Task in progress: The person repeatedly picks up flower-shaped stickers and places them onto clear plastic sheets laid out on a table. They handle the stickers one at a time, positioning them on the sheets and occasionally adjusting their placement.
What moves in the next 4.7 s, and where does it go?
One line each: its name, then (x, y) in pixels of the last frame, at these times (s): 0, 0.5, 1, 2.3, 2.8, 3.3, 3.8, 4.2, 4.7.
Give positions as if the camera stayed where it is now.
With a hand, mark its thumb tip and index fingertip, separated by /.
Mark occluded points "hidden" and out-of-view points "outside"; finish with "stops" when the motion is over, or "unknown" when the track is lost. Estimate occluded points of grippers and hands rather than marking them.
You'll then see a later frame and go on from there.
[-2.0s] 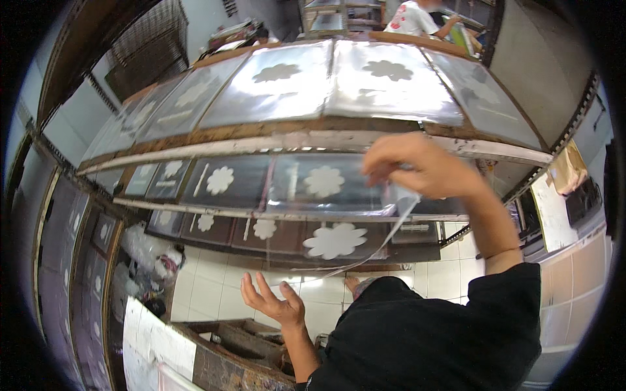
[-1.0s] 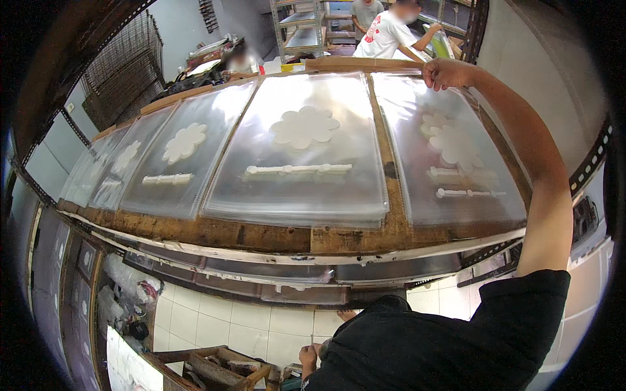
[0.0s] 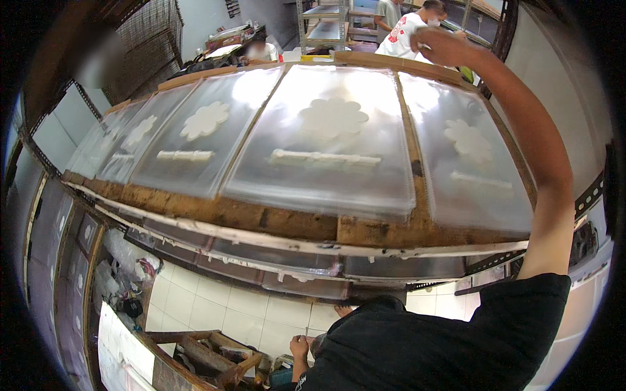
clear plastic sheet with white flower print: hidden hidden hidden outside outside (194, 370) (257, 268) (374, 177) (401, 163)
left hand: (302, 336)/(301, 337) (269, 335)/(264, 332) (219, 373)/(211, 373) outside (163, 375)/(152, 377) (216, 338)/(193, 332) (269, 347)/(250, 339) (317, 353)/(306, 350) (348, 355)/(340, 353)
right hand: (416, 50)/(417, 48) (95, 286)/(88, 285) (172, 341)/(176, 341) (225, 300)/(226, 300) (189, 315)/(192, 317) (183, 327)/(179, 328) (297, 227)/(284, 212) (426, 168)/(421, 156) (445, 168)/(442, 158)

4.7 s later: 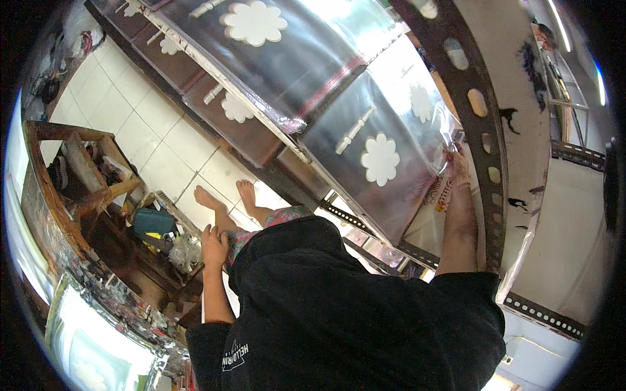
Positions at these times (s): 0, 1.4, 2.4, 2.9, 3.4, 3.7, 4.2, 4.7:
left hand: (223, 234)/(215, 226) (218, 234)/(209, 227) (89, 195)/(81, 191) (74, 188)/(68, 189) (35, 199)/(25, 205) unknown
right hand: (449, 149)/(453, 140) (444, 128)/(443, 121) (129, 128)/(126, 127) (118, 123)/(116, 125) (102, 114)/(102, 117) (112, 106)/(112, 108) (146, 89)/(146, 89) (132, 90)/(133, 92)

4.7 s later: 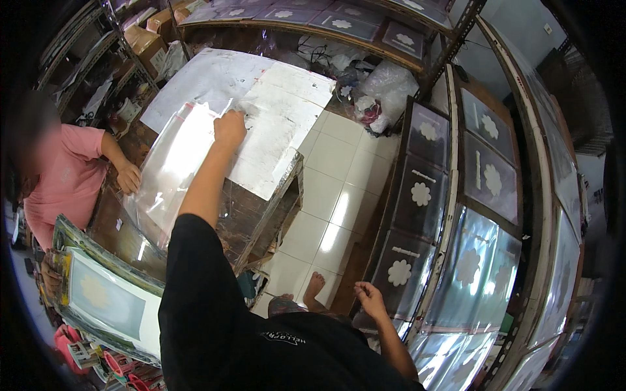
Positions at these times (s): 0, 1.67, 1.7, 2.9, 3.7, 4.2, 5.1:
clear plastic sheet with white flower print: (184, 164) outside outside outside outside outside outside
left hand: (237, 124)/(238, 119) (311, 360)/(321, 352) (310, 361)/(320, 354) (275, 343)/(279, 337) (276, 345)/(280, 339) (278, 345)/(281, 338) (275, 341)/(277, 334)
right hand: (357, 288)/(355, 285) outside outside outside outside outside (439, 383)/(451, 383)

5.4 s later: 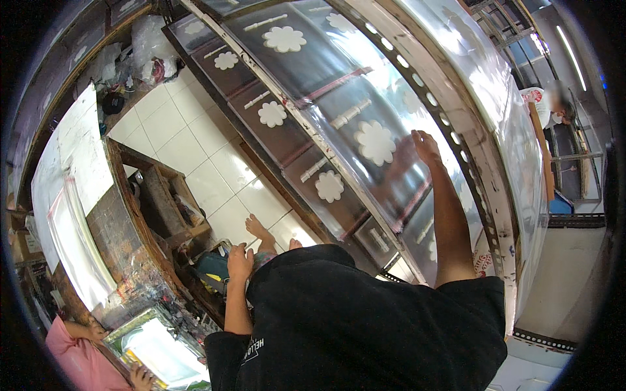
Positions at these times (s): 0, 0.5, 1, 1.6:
left hand: (250, 251)/(245, 245) (235, 233)/(231, 227) (214, 220)/(207, 213) (168, 226)/(160, 223)
right hand: (413, 132)/(417, 132) (413, 141)/(419, 141) (412, 111)/(411, 108) (210, 131)/(205, 129)

